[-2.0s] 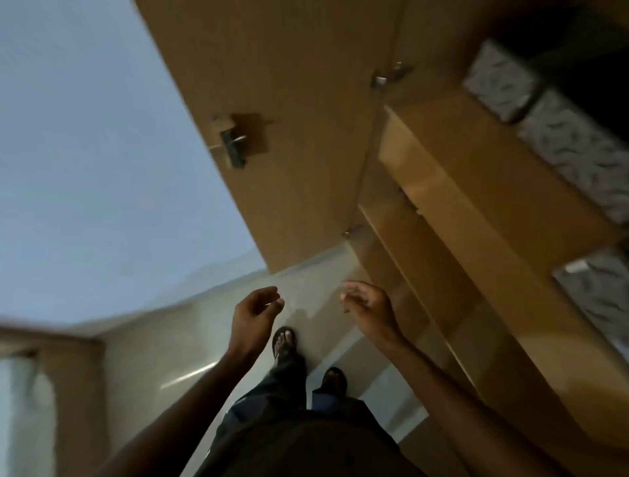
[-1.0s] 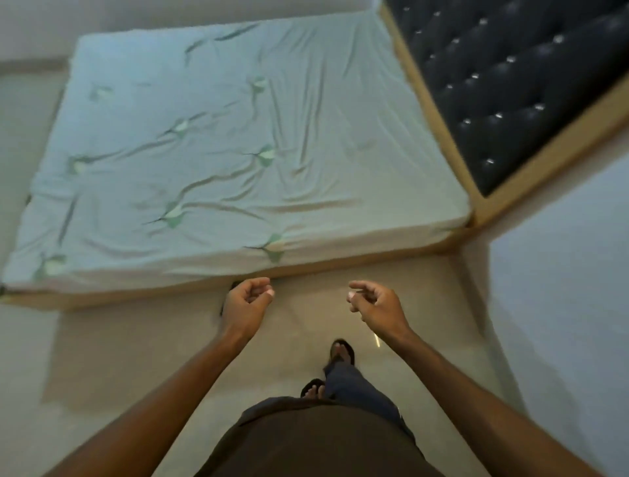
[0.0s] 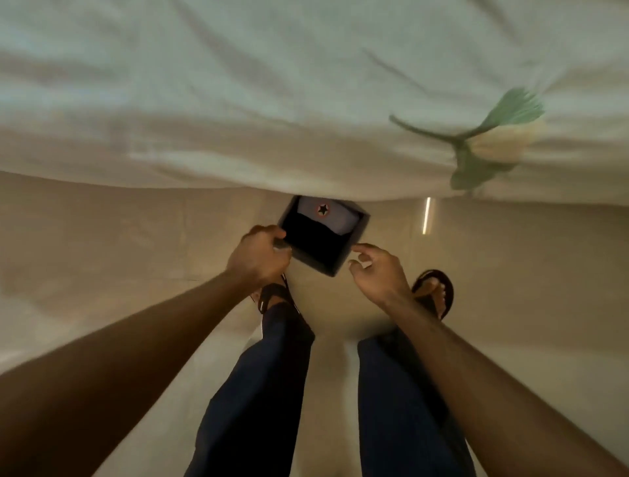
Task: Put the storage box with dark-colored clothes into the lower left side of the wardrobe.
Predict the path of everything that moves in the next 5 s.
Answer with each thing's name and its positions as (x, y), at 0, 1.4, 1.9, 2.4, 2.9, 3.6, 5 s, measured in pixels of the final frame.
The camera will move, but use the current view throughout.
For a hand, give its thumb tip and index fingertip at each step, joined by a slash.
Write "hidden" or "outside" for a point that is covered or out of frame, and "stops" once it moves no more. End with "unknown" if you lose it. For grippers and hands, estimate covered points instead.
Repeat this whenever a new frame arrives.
small grey patterned storage box with clothes: (322, 232) outside hidden hidden hidden hidden hidden

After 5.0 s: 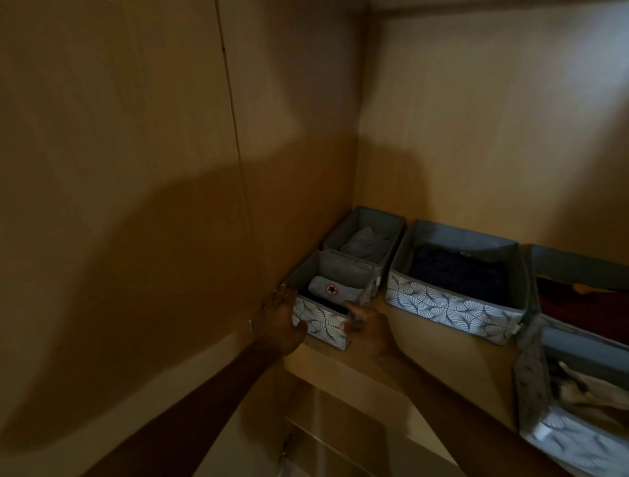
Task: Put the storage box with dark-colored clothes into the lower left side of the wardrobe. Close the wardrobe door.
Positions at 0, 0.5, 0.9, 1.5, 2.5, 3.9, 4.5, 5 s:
left hand: (306, 320)/(293, 288) (323, 407)/(328, 399) outside unknown
right hand: (341, 326)/(347, 303) (398, 409)/(398, 386) outside unknown

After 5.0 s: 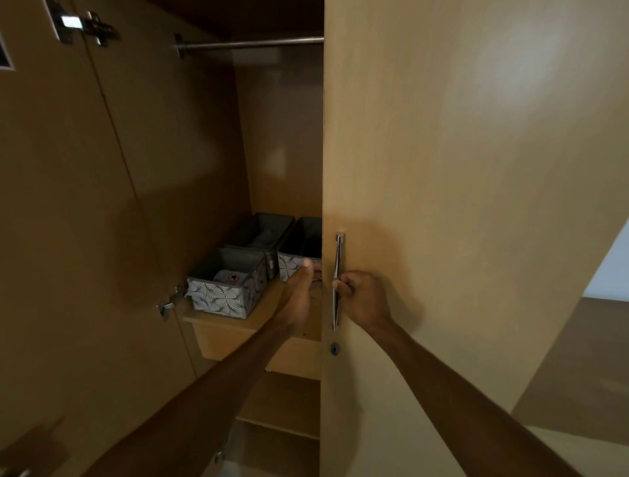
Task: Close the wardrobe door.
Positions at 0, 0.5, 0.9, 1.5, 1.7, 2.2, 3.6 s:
wooden wardrobe door with poster and latch: (69, 256) (69, 256) (69, 256) (41, 244) (46, 245) (112, 251) (235, 214)
plain wooden wardrobe door with handle and keyhole: (447, 231) (184, 459) stops
left hand: (307, 259)/(335, 266) (266, 333)/(267, 319) outside outside outside outside (274, 282)/(278, 291)
right hand: (336, 281)/(345, 298) (318, 330)/(318, 322) (166, 441)/(168, 424) outside outside outside (300, 256)/(335, 219)

